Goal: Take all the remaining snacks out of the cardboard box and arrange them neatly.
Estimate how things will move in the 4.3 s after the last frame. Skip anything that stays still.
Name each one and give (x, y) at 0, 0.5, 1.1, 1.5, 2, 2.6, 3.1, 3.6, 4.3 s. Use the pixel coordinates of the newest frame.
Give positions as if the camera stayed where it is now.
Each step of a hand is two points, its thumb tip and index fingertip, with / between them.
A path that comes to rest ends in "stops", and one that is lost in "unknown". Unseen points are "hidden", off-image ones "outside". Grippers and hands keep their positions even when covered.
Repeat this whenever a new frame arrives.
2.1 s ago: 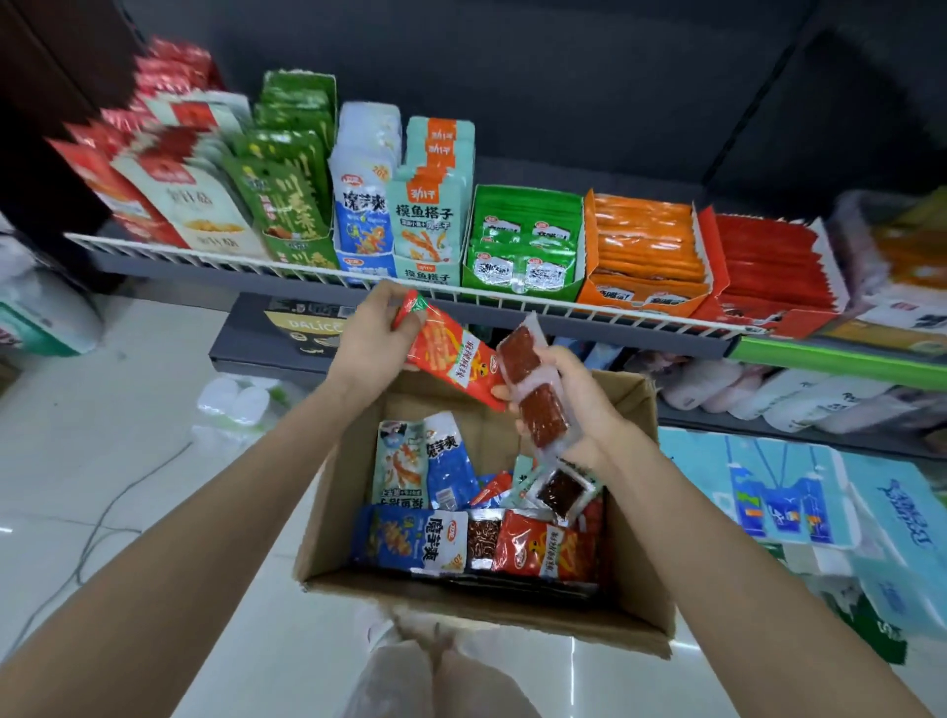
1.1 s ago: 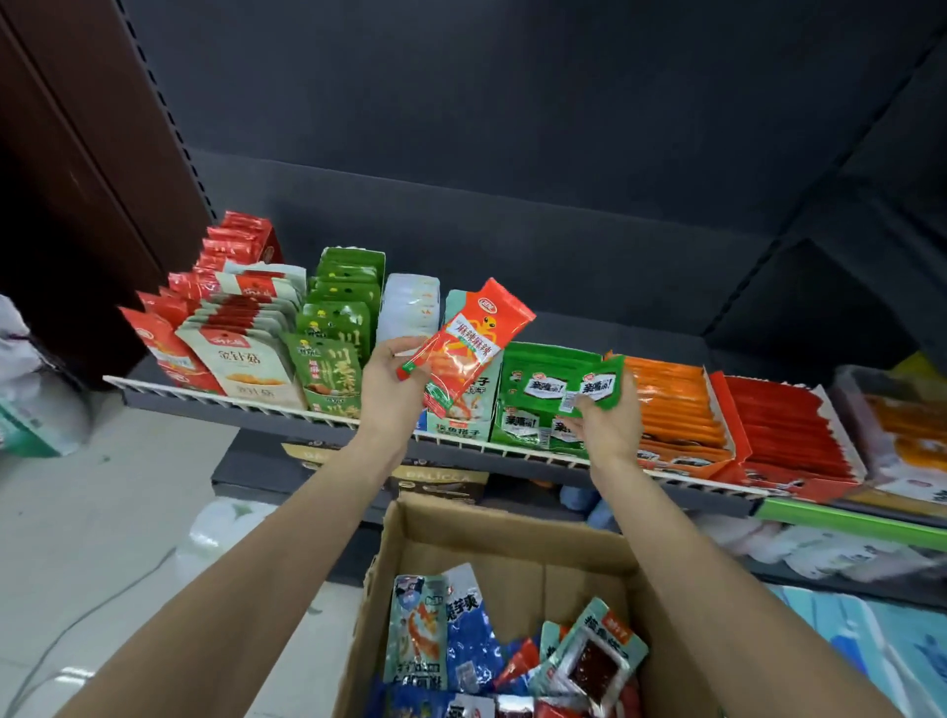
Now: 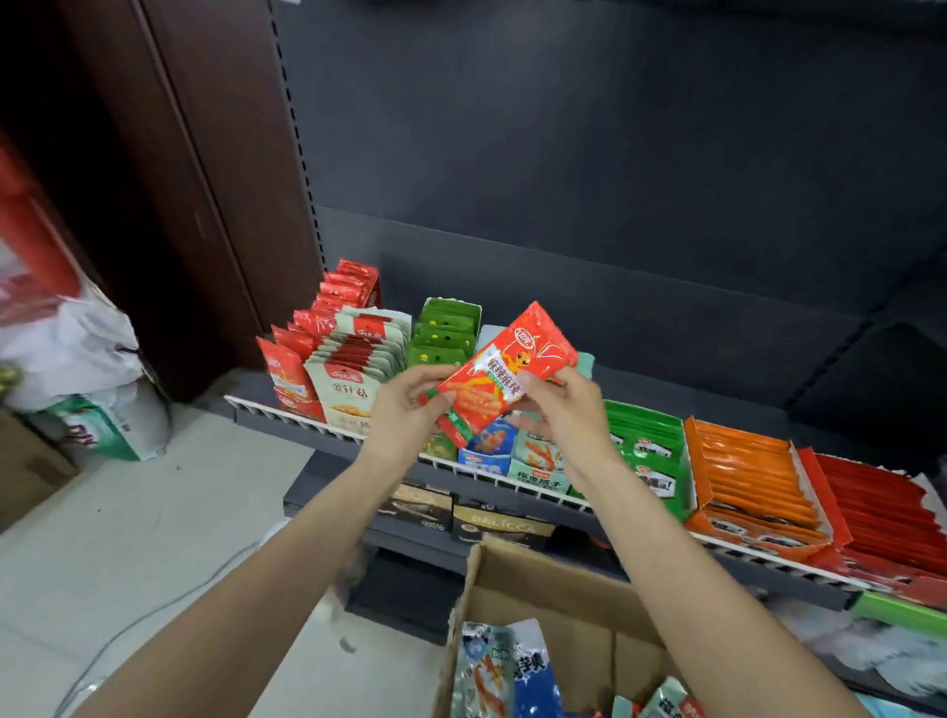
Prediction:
red snack packet: (500, 373) (317, 259) (292, 324) hidden hidden hidden hidden hidden hidden
red snack packet: outside outside outside outside outside outside outside (661, 610) (408, 329)
red snack packet: outside outside outside outside outside outside outside (589, 625) (450, 338)
left hand: (455, 391)/(460, 372) (261, 357)/(291, 309) (260, 345)/(280, 328) (287, 326)/(300, 316) (555, 607)/(564, 597) outside (571, 714)/(569, 716) (574, 547)/(568, 552) (305, 329)/(322, 314)
right hand: (518, 373)/(517, 372) (335, 269)/(328, 264) (306, 312)/(299, 315) (330, 323)/(325, 312) (597, 631)/(588, 629) outside (652, 707)/(648, 700) (665, 569)/(654, 561) (426, 338)/(421, 327)

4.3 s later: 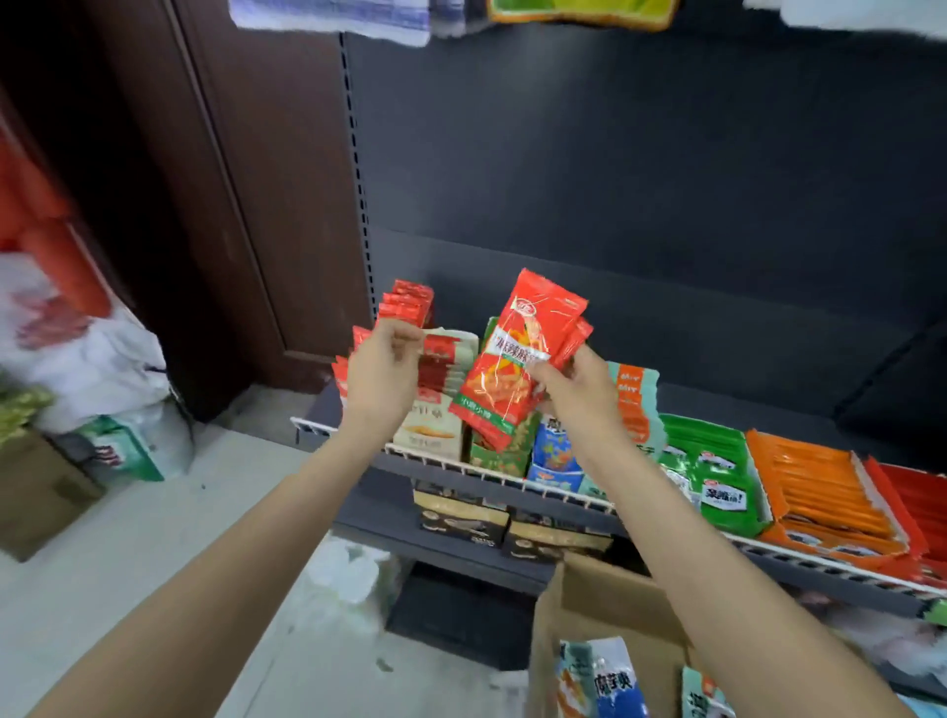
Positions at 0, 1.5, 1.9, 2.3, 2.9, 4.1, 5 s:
red snack packet: (518, 352) (366, 317) (378, 327) hidden hidden hidden hidden
red snack packet: (550, 360) (378, 317) (387, 327) hidden hidden hidden hidden
mint-green snack packets: hidden hidden hidden hidden (713, 704) (712, 543) (610, 403)
left hand: (405, 352)/(420, 338) (348, 347)/(369, 337) (351, 336)/(365, 321) (446, 357)/(461, 346) (640, 704)/(636, 674) (690, 554)/(685, 541) (613, 428)/(605, 403)
right hand: (528, 360)/(528, 351) (377, 315)/(373, 307) (391, 329)/(382, 326) (490, 368)/(475, 359) outside/(721, 675) (747, 519)/(738, 505) (645, 375)/(636, 383)

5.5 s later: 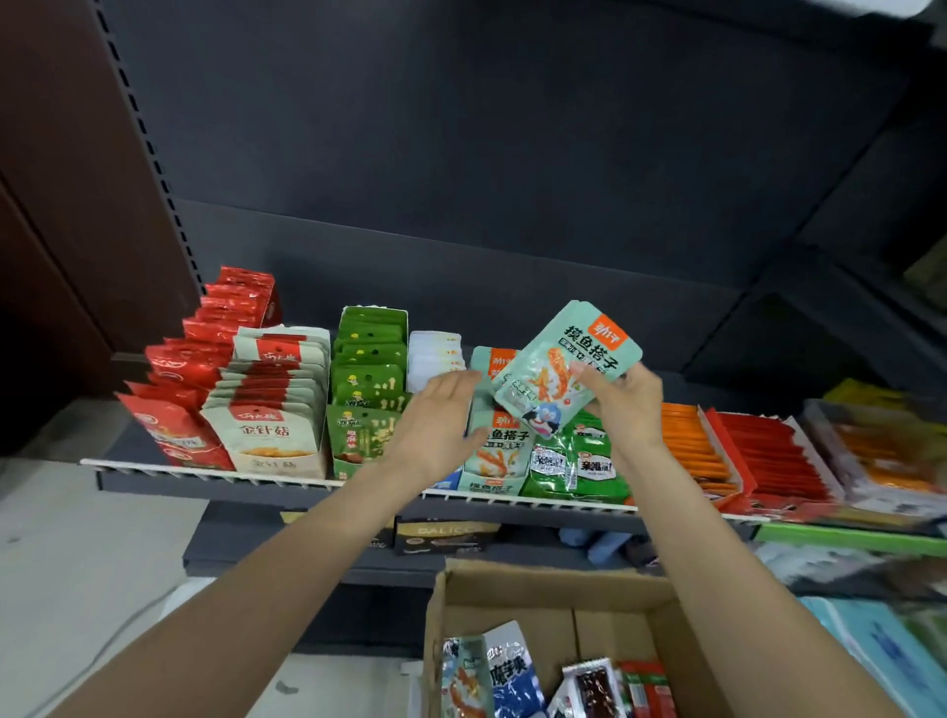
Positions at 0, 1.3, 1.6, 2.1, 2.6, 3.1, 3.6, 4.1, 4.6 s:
mint-green snack packets: (567, 367) (504, 392) (503, 404) (506, 411) (506, 411) hidden hidden hidden hidden
blue and white snack packet: (512, 669) (512, 669) (512, 669) (512, 669) (512, 669) (508, 672) (589, 560) (541, 517) (506, 417)
blue and white snack packet: outside outside outside outside outside outside (565, 673) (576, 563) (514, 434)
left hand: (491, 418)/(478, 363) (485, 430)/(501, 408) (487, 430)/(502, 406) (503, 448)/(506, 401) (525, 656)/(525, 618) outside/(477, 691) (539, 681)/(528, 679) (557, 528)/(566, 531) (444, 431)/(437, 403)
right hand: (571, 365)/(578, 359) (514, 401)/(518, 395) (509, 393)/(512, 385) (540, 403)/(533, 384) (581, 649)/(562, 635) (531, 717)/(533, 698) (600, 597)/(614, 609) (582, 530)/(564, 539) (506, 417)/(511, 401)

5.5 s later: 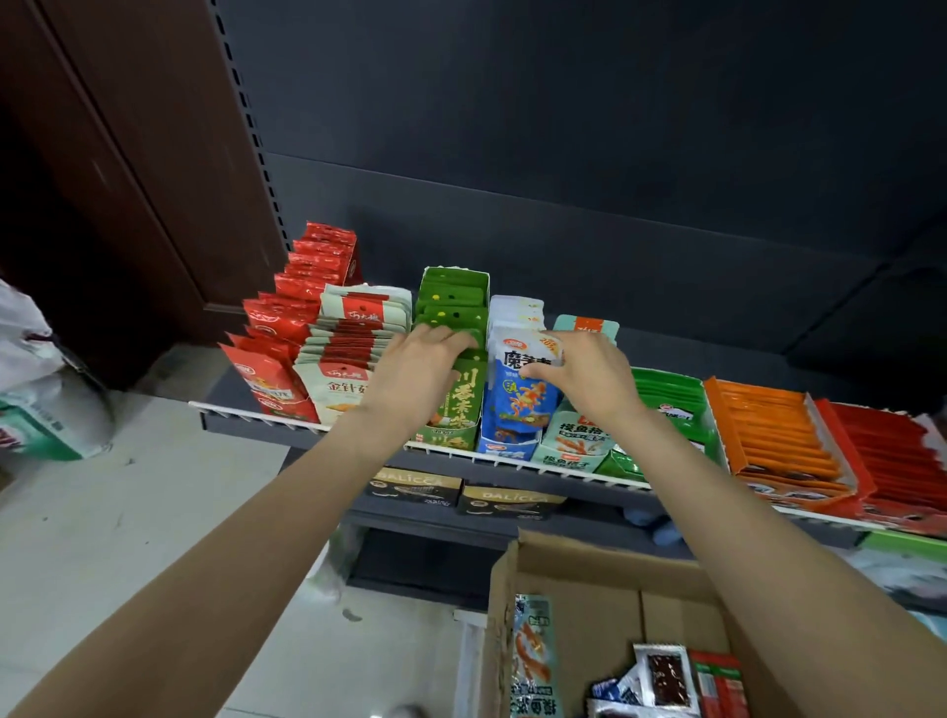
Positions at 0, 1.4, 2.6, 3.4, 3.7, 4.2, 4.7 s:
blue and white snack packet: (525, 379) (516, 405) stops
blue and white snack packet: (522, 385) (514, 409) stops
green twin snack packet: hidden outside (680, 693) (725, 619) (634, 529) (667, 513) (671, 497)
green twin snack packet: (666, 680) (666, 680) (685, 618) (718, 631) (703, 550) (667, 502) (727, 457)
left hand: (455, 364)/(475, 325) (621, 571)/(627, 553) (631, 639)/(633, 643) (712, 629)/(653, 549) (626, 522)/(595, 480) (652, 495)/(664, 485) (672, 476)/(655, 454)
right hand: (518, 367)/(529, 356) (658, 568)/(648, 561) (690, 648)/(687, 614) (713, 585)/(710, 562) (730, 540)/(709, 529) (680, 509)/(681, 483) (731, 476)/(741, 447)

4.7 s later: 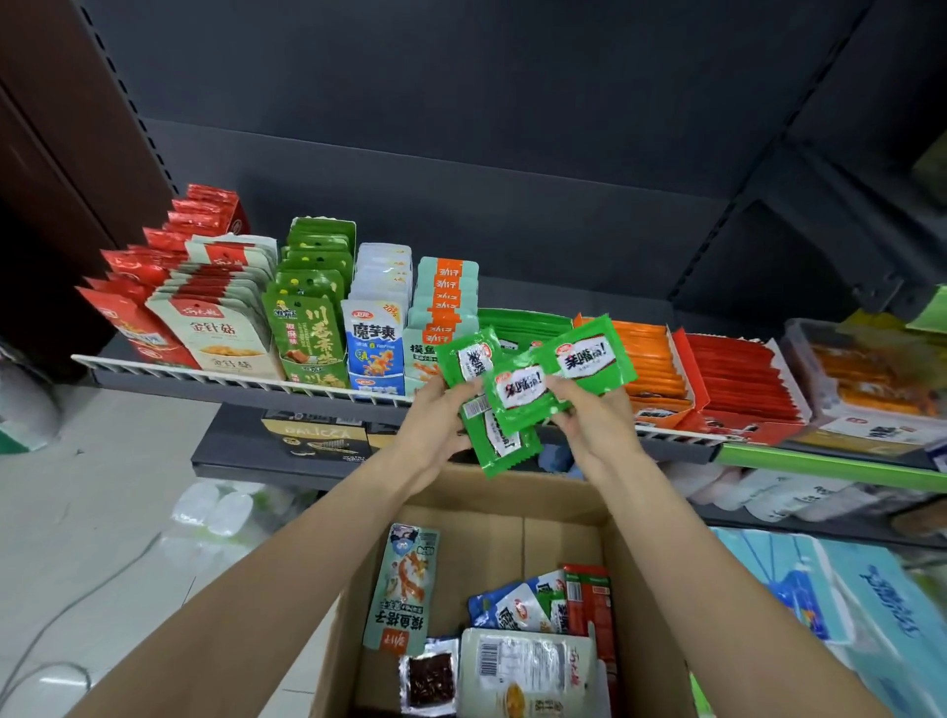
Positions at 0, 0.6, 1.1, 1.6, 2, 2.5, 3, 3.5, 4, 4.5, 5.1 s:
green twin snack packet: (487, 401) (465, 358) (504, 400) (533, 356) (520, 365) (524, 375) (524, 374) (524, 374) (524, 374) (524, 374) hidden
green twin snack packet: (556, 372) (513, 402) (523, 389) (559, 386) (526, 373) (525, 382) (524, 380) (524, 380) (524, 380) (524, 380) hidden
blue and white snack packet: (512, 610) (512, 610) (512, 610) (512, 610) (512, 610) (512, 610) (512, 610) (512, 610) (484, 573) (480, 532) (416, 390)
blue and white snack packet: hidden hidden hidden hidden hidden hidden hidden hidden (490, 523) (516, 457) (446, 459)
green twin snack packet: (552, 598) (552, 598) (552, 598) (552, 598) (552, 598) (552, 598) (552, 598) (548, 600) (538, 584) (543, 538) (524, 486)
left hand: (486, 382)/(484, 369) (490, 336)/(447, 333) (485, 369)/(501, 368) (553, 362)/(537, 310) (479, 332)/(501, 338) (490, 364)/(499, 358) (491, 496)/(496, 491) (467, 613)/(468, 594) (470, 556)/(458, 533) (468, 514)/(469, 515) (388, 374)/(384, 366)
right hand: (543, 381)/(564, 360) (518, 424)/(529, 382) (506, 384)/(527, 373) (543, 351)/(539, 342) (541, 355)/(526, 329) (554, 377)/(536, 352) (543, 503)/(532, 496) (547, 624)/(539, 580) (522, 556)/(540, 545) (545, 496)/(550, 494) (493, 443)/(488, 422)

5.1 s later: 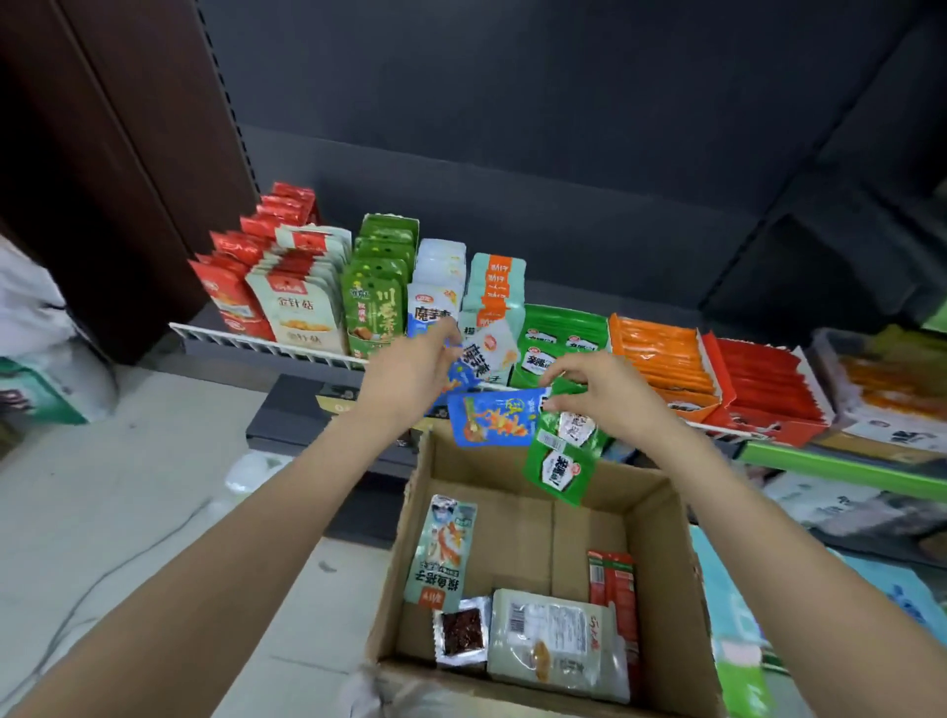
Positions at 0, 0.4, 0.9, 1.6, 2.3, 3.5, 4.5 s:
blue and white snack packet: (473, 360) (429, 369) (444, 311) (506, 308) (498, 323) (458, 209) (430, 283)
blue and white snack packet: (499, 417) (438, 362) (431, 317) (494, 314) (483, 330) (464, 223) (431, 279)
green twin snack packet: (568, 441) (484, 378) (516, 348) (568, 354) (554, 360) (522, 328) (522, 328)
left hand: (454, 341)/(450, 335) (449, 346)/(436, 347) (427, 294)/(428, 300) (494, 293)/(493, 294) (475, 315)/(466, 319) (417, 288)/(425, 275) (414, 287)/(429, 273)
right hand: (541, 407)/(537, 387) (487, 323)/(497, 315) (539, 331)/(550, 315) (568, 330)/(552, 308) (570, 351)/(544, 333) (469, 215)/(473, 200) (440, 279)/(436, 273)

